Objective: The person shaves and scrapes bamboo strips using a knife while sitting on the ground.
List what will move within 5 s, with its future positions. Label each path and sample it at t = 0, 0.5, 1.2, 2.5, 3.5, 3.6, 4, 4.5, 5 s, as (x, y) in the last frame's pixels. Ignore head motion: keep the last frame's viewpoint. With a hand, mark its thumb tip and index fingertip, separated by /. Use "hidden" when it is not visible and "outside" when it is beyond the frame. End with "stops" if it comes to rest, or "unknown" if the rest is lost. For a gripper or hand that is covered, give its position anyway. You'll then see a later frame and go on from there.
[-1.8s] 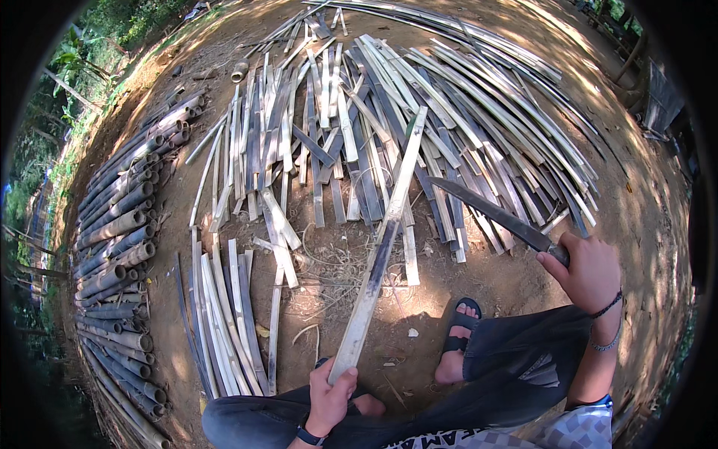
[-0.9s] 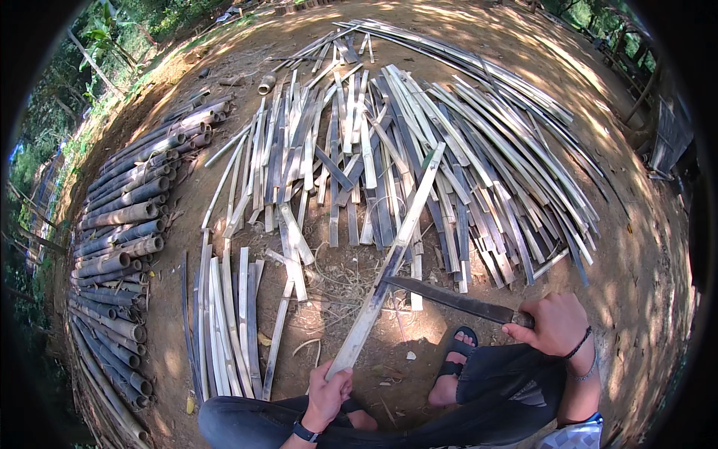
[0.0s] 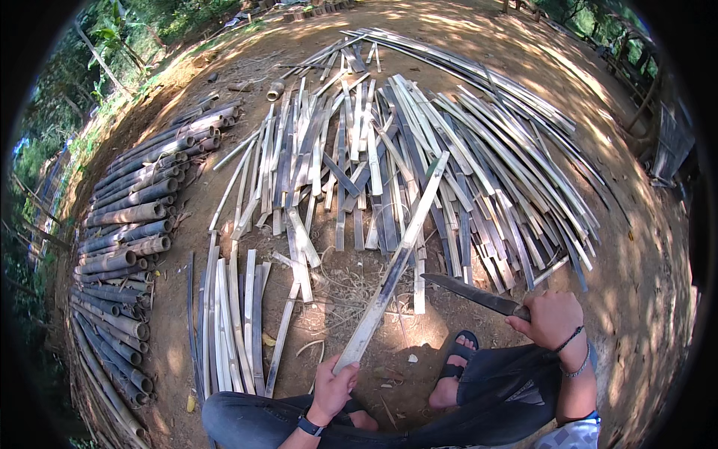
long dark-bladed knife: (482, 297) (473, 301) (468, 290) (477, 304) (470, 312) (468, 305) (472, 286) (470, 286) (464, 294)
right hand: (511, 325)/(535, 318) (510, 331)/(533, 318) (505, 320)/(526, 311) (511, 327)/(531, 315) (515, 332)/(535, 319) (512, 328)/(532, 315) (508, 315)/(528, 307) stops

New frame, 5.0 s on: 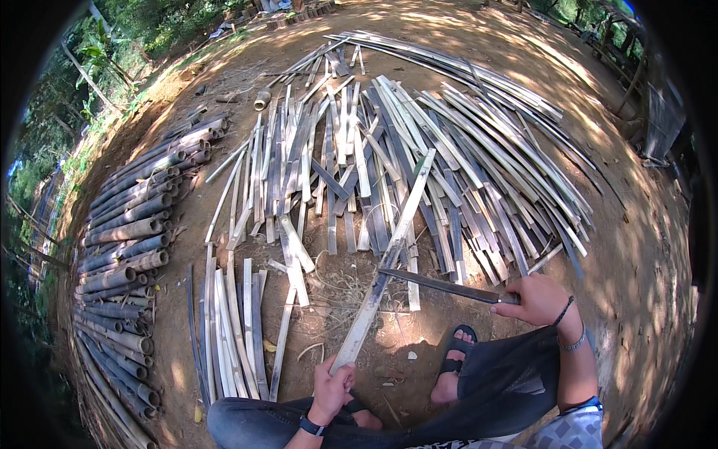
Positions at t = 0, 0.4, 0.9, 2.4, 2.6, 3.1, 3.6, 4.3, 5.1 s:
long dark-bladed knife: (454, 288) (544, 230) (579, 176) (444, 301) (465, 277) (459, 287) (463, 277) (479, 269) (466, 286)
left hand: (352, 364)/(353, 369) (351, 370)/(353, 375) (354, 376)/(357, 383) (349, 368)/(351, 374) (347, 366)/(350, 371) (347, 366)/(346, 376) stops
right hand: (496, 308)/(515, 300) (547, 246)/(550, 264) (596, 245)/(588, 248) (494, 318)/(513, 305) (502, 305)/(522, 295) (499, 309)/(519, 299) (498, 307)/(517, 297) (510, 300)/(532, 292) (505, 312)/(525, 298)

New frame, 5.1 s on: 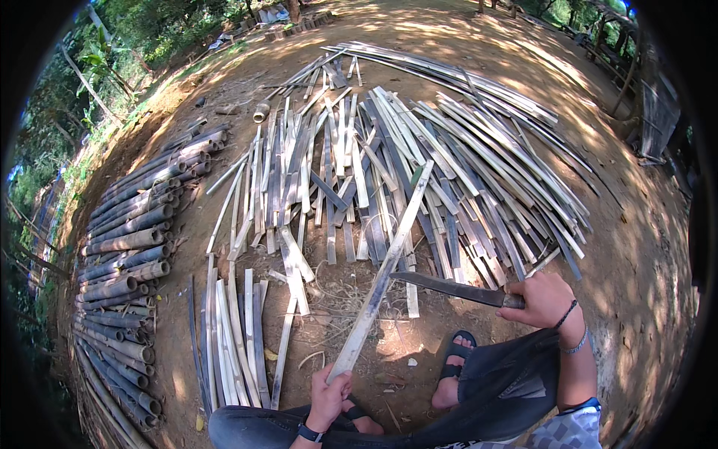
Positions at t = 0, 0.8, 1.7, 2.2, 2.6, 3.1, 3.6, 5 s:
pale bamboo strip with dark patch: (383, 280) (384, 279) (388, 281) (392, 287) stops
long dark-bladed knife: (462, 291) (455, 291) (394, 312) (383, 317) (397, 302) (409, 270) (407, 273) (395, 287)
left hand: (348, 371)/(347, 381) (347, 370)/(346, 377) (357, 376)/(359, 379) (367, 381)/(366, 389) (371, 383)/(370, 390) (372, 382)/(371, 392) (376, 383)/(364, 387) (365, 386)/(364, 396)
right hand: (501, 314)/(520, 301) (495, 317)/(515, 305) (426, 343)/(440, 338) (426, 332)/(441, 331) (432, 316)/(450, 318) (438, 294)/(454, 303) (437, 301)/(452, 307) (433, 301)/(452, 306)

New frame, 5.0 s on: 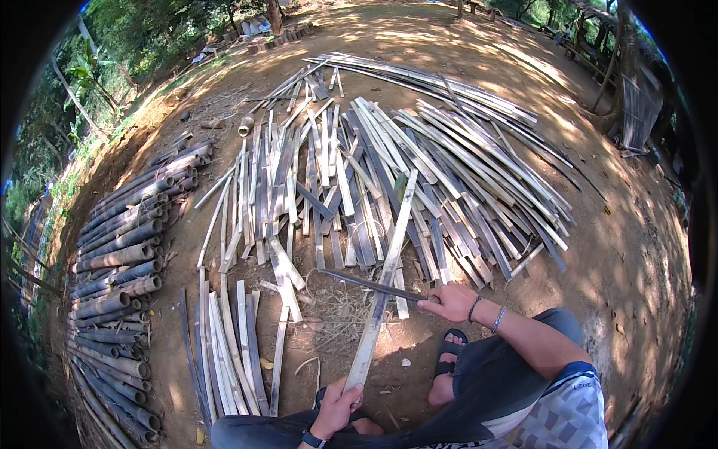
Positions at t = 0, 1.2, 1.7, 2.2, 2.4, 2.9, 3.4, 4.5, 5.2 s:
pale bamboo strip with dark patch: (384, 291) (385, 288) (383, 287) (387, 286) (381, 290) (379, 290) (387, 292) (370, 273) (317, 321)
long dark-bladed knife: (384, 288) (397, 267) (381, 294) (392, 270) (387, 281) (383, 287) (393, 271) (369, 251) (339, 302)
left hand: (362, 384)/(361, 394) (358, 384)/(358, 394) (357, 384)/(359, 393) (355, 383)/(356, 392) (351, 385)/(351, 394) (351, 385)/(353, 394) (354, 386)/(355, 395) (309, 356)/(302, 318) (168, 427)/(210, 416)
right hand: (421, 300)/(440, 304) (430, 288)/(446, 296) (418, 304)/(439, 307) (419, 294)/(436, 300) (418, 297)/(437, 301) (415, 305)/(435, 306) (420, 293)/(439, 299) (400, 285)/(422, 298) (384, 330)/(397, 337)

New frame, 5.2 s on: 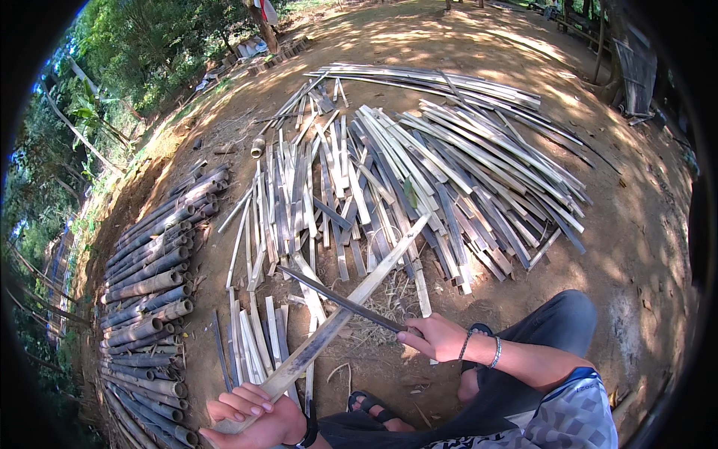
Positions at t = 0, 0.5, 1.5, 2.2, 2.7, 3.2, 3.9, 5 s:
pale bamboo strip with dark patch: (331, 328) (329, 335) (300, 417) (284, 410) (292, 408) (290, 409) stops
long dark-bladed knife: (357, 309) (369, 290) (294, 410) (317, 384) (309, 401) (323, 376) (339, 359) (347, 339)
left hand: (200, 429)/(238, 417) (196, 440)/(237, 432) unknown
right hand: (401, 331)/(416, 337) (404, 321)/(419, 335) (354, 425)/(360, 420) (363, 406)/(374, 406) (367, 410)/(378, 409) (367, 400)/(381, 399) (372, 381)/(389, 385) (377, 362)/(393, 374)

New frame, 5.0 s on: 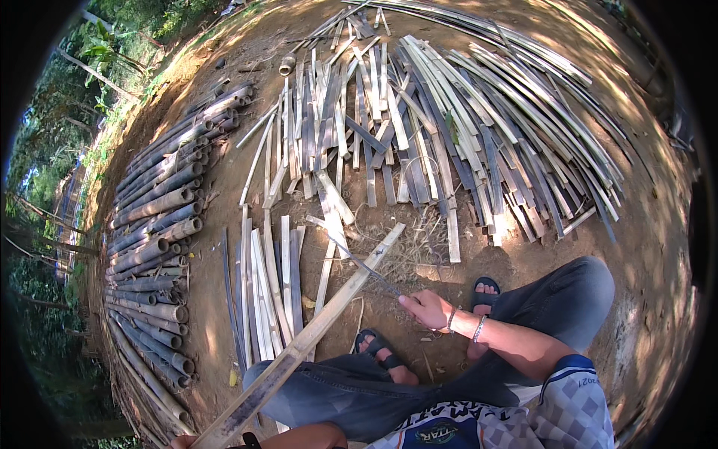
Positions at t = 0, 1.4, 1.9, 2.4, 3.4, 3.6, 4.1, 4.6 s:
pale bamboo strip with dark patch: (297, 351) (304, 343) (303, 343) (303, 340) (303, 324) (303, 321) (233, 332) (172, 310)
long dark-bladed knife: (371, 272) (360, 274) (352, 279) (351, 286) (390, 248) (387, 251) (371, 248) (377, 246)
left hand: outside outside outside outside outside outside/(147, 448) unknown
right hand: (400, 302)/(414, 318) (390, 311)/(397, 323) (386, 311)/(402, 325) (391, 306)/(405, 318) (402, 271)/(415, 291) (403, 268)/(414, 288) (389, 286)/(398, 299) (401, 274)/(402, 295)

